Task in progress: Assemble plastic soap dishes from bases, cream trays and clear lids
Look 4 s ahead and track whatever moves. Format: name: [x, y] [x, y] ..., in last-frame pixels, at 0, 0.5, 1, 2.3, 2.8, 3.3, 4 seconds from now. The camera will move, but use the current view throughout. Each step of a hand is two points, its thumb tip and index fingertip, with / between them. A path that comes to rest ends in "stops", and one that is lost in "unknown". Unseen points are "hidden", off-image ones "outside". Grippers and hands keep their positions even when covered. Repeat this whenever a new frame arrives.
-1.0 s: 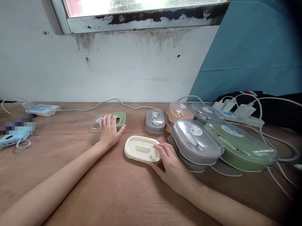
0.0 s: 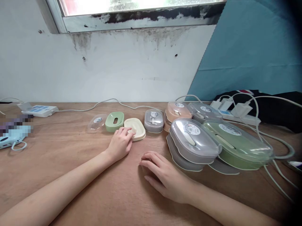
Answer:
cream soap dish tray: [135, 129] [135, 122] stops
left hand: [132, 140]/[136, 136] [132, 132]/[135, 129] [132, 133]/[133, 126] [150, 138]/[152, 125] [147, 134]/[150, 122] [191, 154]/[185, 119] [172, 133]/[167, 116]

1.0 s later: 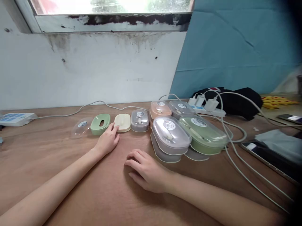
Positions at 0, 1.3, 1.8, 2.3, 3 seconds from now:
left hand: [118, 134]/[119, 127] [135, 137]/[136, 125] [133, 133]/[135, 122] [168, 147]/[162, 117] [153, 131]/[149, 115]

